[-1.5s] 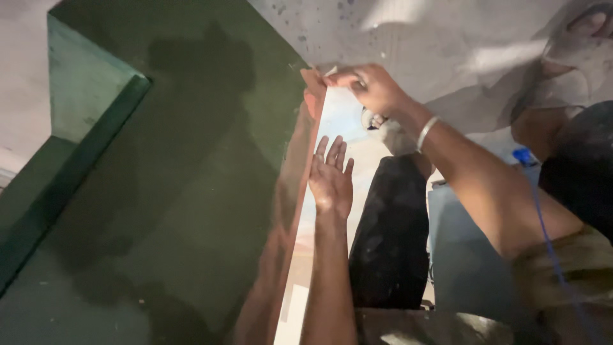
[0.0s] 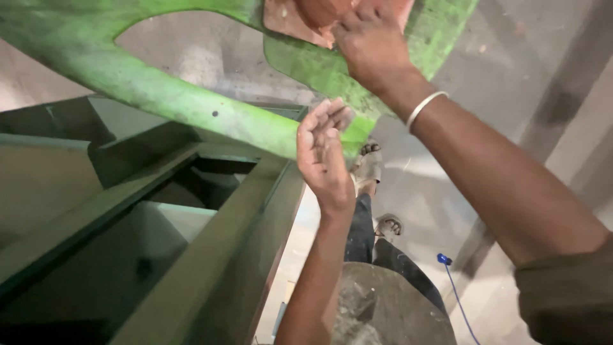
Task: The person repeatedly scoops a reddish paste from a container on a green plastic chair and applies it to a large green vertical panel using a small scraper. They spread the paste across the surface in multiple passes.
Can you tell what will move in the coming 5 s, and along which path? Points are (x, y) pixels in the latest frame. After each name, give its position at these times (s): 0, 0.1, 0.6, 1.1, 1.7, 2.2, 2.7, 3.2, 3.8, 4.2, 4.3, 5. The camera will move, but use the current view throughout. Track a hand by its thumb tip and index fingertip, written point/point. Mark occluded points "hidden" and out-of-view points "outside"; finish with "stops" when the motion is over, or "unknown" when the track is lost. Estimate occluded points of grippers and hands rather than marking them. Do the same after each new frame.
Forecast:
small flat metal scraper: (343, 21) (343, 14) (395, 44) (392, 35) (327, 302) outside outside outside outside outside outside outside
left hand: (335, 129)/(327, 101) (342, 127)/(334, 99) (357, 132)/(357, 109) (348, 179)/(350, 158) (327, 279)/(346, 260) outside/(318, 334) outside/(308, 322) outside/(298, 322) (284, 338)/(307, 315) outside/(296, 340) outside outside
right hand: (346, 45)/(346, 38) (345, 35)/(348, 28) (405, 49)/(396, 33) (391, 46)/(389, 35) (329, 310)/(316, 289) outside outside outside outside outside outside outside

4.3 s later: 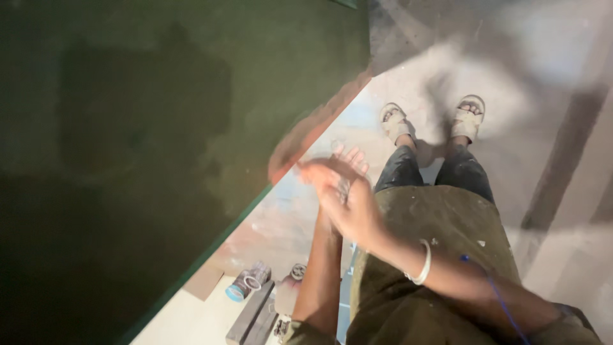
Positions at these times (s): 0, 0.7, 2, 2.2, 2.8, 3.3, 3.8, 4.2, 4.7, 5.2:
small flat metal scraper: (321, 178) (336, 135) (330, 145) (280, 203) (303, 221) (231, 268) (168, 279) (244, 194) (43, 311) (150, 264)
left hand: (326, 162)/(342, 151) (328, 159)/(346, 146) (333, 156)/(349, 142) (313, 158)/(328, 133) (322, 154)/(347, 136) (313, 170)/(335, 147) (293, 192)/(314, 166) (282, 201)/(300, 174) (278, 199)/(296, 176) (269, 211)/(286, 182)
right hand: (323, 181)/(308, 166) (334, 133)/(328, 138) (331, 157)/(325, 156) (322, 201)/(316, 200) (304, 234)/(295, 220) (239, 273)/(242, 278) (175, 292)/(170, 270) (242, 184)/(247, 184) (60, 310)/(91, 313) (160, 271)/(163, 260)

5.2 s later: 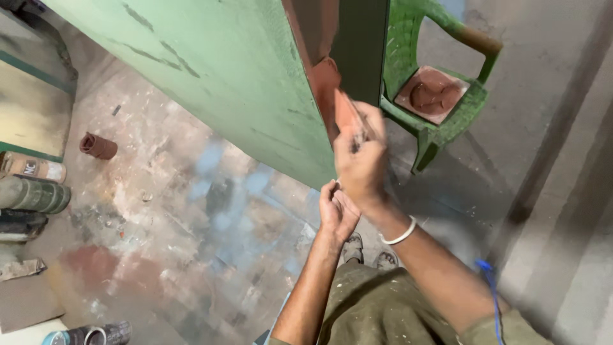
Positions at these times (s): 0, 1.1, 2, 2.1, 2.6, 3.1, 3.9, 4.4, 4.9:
small flat metal scraper: (348, 117) (393, 128) (397, 132) (371, 158) (386, 124) (384, 118) (361, 140) (371, 119) (376, 114)
left hand: (337, 179)/(359, 168) (342, 183)/(360, 176) (367, 182)/(388, 179) (365, 184)/(388, 181) (359, 191)/(376, 187) (349, 193)/(366, 187) (350, 189)/(366, 182) (348, 194)/(365, 188) (349, 195)/(365, 190)
right hand: (351, 122)/(352, 121) (398, 133)/(397, 120) (398, 143)/(391, 136) (391, 157)/(386, 145) (385, 139)/(387, 108) (383, 125)/(376, 117) (370, 148)/(361, 126) (381, 132)/(372, 108) (378, 134)/(371, 110)

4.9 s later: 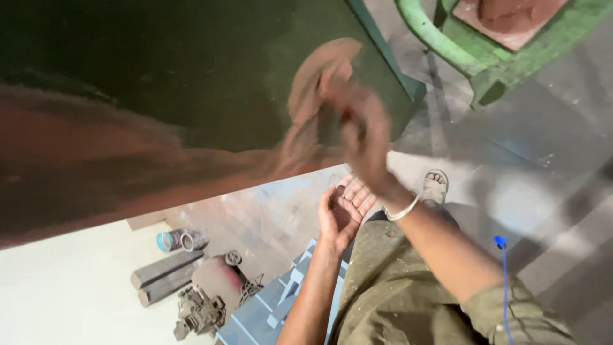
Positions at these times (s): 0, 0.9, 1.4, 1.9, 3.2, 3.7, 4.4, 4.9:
small flat metal scraper: (340, 101) (356, 92) (314, 183) (327, 177) (521, 64) (497, 61) (505, 57) outside
left hand: (333, 184)/(356, 173) (337, 182)/(357, 175) (338, 187)/(358, 182) (340, 192)/(362, 187) (482, 85)/(497, 87) (484, 97)/(499, 100) (473, 107)/(488, 108) (443, 96)/(463, 93)
right hand: (346, 126)/(328, 98) (357, 119)/(350, 86) (328, 182)/(314, 152) (345, 177)/(334, 162) (524, 71)/(521, 68) (492, 70)/(491, 65) (500, 65)/(498, 62) outside

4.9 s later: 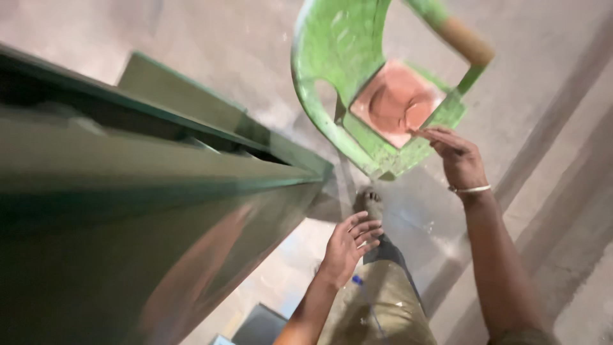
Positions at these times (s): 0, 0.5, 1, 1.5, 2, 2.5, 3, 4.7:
small flat metal scraper: (428, 136) (215, 56) hidden hidden hidden hidden hidden hidden
left hand: (347, 221)/(366, 216) (230, 242)/(266, 217) (161, 263)/(195, 243) (179, 236)/(219, 211) (183, 230)/(224, 212) (187, 239)/(225, 217) (190, 241)/(227, 225) (176, 247)/(235, 213)
right hand: (436, 147)/(425, 135) (250, 104)/(227, 46) unknown

